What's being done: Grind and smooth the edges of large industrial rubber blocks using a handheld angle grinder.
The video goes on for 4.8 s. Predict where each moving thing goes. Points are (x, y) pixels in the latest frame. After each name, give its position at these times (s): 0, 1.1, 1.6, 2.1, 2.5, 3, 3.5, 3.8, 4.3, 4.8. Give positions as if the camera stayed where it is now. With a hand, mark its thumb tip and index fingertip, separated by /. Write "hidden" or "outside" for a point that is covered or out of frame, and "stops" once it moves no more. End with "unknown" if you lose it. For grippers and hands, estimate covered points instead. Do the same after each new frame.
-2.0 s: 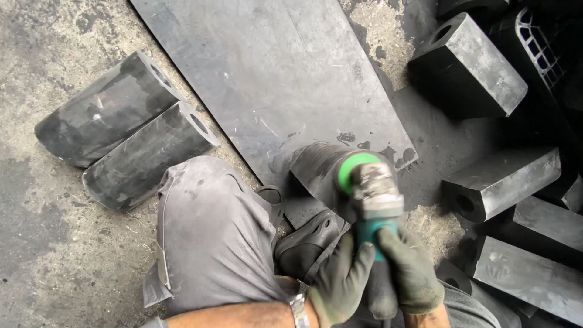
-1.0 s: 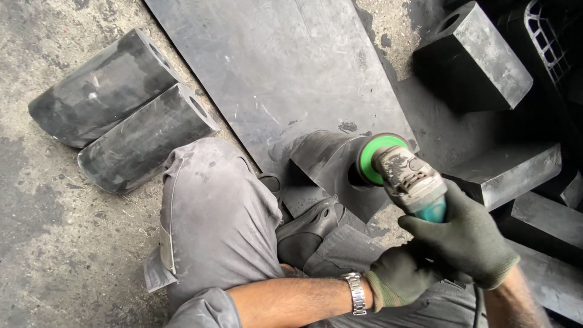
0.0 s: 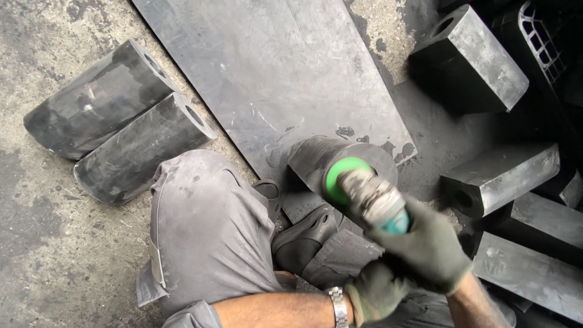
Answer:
teal angle grinder with green disc: (383, 210) (388, 209) (396, 201) (382, 222) (389, 220) (390, 232) (388, 226) (397, 232) (382, 231) (390, 233)
left hand: (417, 277)/(414, 274) (419, 276)/(414, 274) (421, 276)/(418, 286) (422, 291)/(418, 296) (431, 288)/(427, 298) (431, 305)/(432, 308) (431, 292)/(428, 303) (430, 306)/(431, 302) (430, 294)/(427, 293) (432, 290)/(431, 298)
right hand: (372, 237)/(381, 199) (376, 238)/(382, 200) (378, 227)/(390, 204) (372, 251)/(382, 209) (373, 249)/(386, 209) (372, 257)/(388, 213) (369, 251)/(382, 210) (376, 257)/(392, 214) (378, 257)/(388, 210) (377, 254)/(388, 211)

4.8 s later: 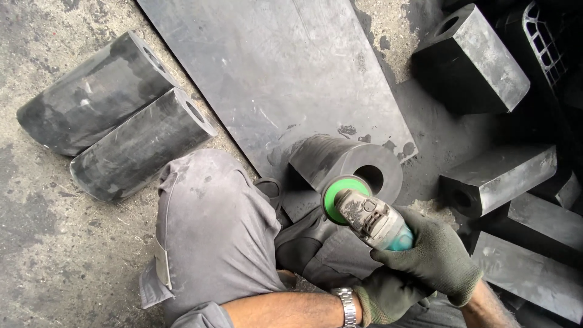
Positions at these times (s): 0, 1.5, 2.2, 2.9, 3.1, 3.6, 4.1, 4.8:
teal angle grinder with green disc: (386, 230) (385, 260) (356, 231) (359, 243) (368, 207) (383, 204) (371, 207) (375, 201)
right hand: (374, 251)/(383, 209) (385, 288)/(375, 256) (363, 257)/(347, 238) (366, 262)/(350, 243) (375, 228)/(359, 216) (387, 223)/(371, 213) stops

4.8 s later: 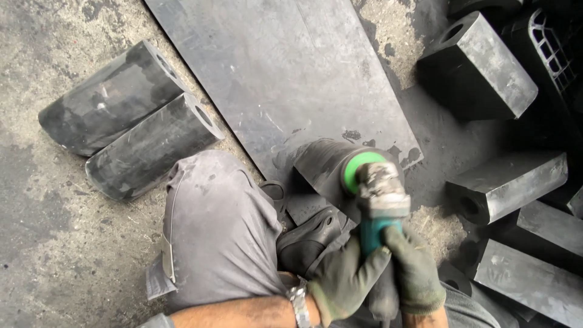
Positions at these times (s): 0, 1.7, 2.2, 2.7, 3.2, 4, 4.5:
teal angle grinder with green disc: (383, 210) (374, 251) (371, 251) (370, 252) (368, 244) (373, 234) (392, 213)
right hand: (392, 232)/(377, 218) (377, 269)/(367, 251) (375, 270)/(363, 251) (375, 272)/(362, 252) (378, 262)/(364, 243) (383, 252)/(374, 230) (399, 236)/(384, 222)

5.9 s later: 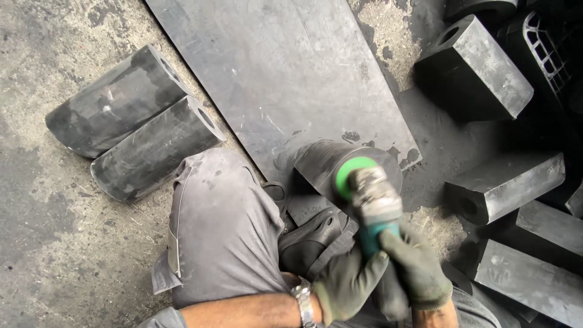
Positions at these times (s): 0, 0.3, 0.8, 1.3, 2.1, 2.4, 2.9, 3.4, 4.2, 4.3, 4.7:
teal angle grinder with green disc: (379, 213) (395, 207) (402, 218) (370, 223) (382, 214) (399, 224) (375, 233) (365, 238) (371, 226) (382, 214) (388, 209)
left hand: (386, 257)/(375, 255) (391, 255)/(375, 258) (405, 288)/(379, 252) (393, 278)/(376, 248) (383, 265)/(366, 247) (392, 275)/(368, 261) (379, 288)/(368, 265) (378, 279)/(364, 264) (384, 273)/(373, 256) (386, 269)/(372, 258) (387, 266)/(366, 264)
right hand: (387, 236)/(376, 220) (399, 230)/(386, 216) (408, 236)/(390, 217) (370, 236)/(363, 222) (387, 224)/(378, 213) (404, 232)/(386, 226) (371, 248)/(362, 238) (363, 251)/(358, 236) (373, 236)/(365, 222) (382, 227)/(372, 217) (384, 223)/(376, 213)

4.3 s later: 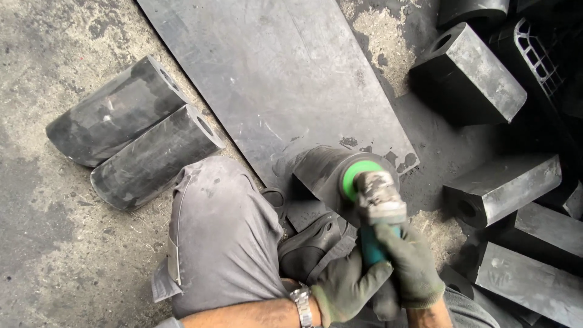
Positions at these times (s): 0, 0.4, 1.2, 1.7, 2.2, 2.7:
teal angle grinder with green disc: (382, 215) (388, 210) (380, 215) (392, 208) (394, 208) (379, 213)
right hand: (382, 229)/(372, 219) (384, 224)/(375, 214) (382, 227)/(374, 215) (389, 224)/(383, 210) (394, 220)/(384, 213) (386, 224)/(377, 216)

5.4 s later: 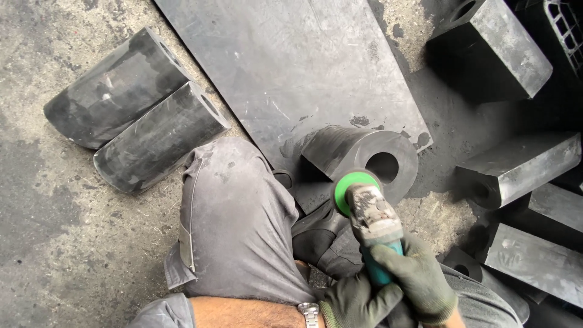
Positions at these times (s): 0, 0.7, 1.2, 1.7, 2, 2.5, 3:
teal angle grinder with green disc: (379, 233) (392, 255) (377, 238) (378, 226) (379, 221) (401, 196) (395, 199)
right hand: (378, 252)/(371, 239) (392, 268)/(384, 257) (378, 252)/(374, 236) (378, 244)/(372, 227) (378, 239)/(374, 222) (402, 209)/(387, 203) (392, 214)/(382, 200)

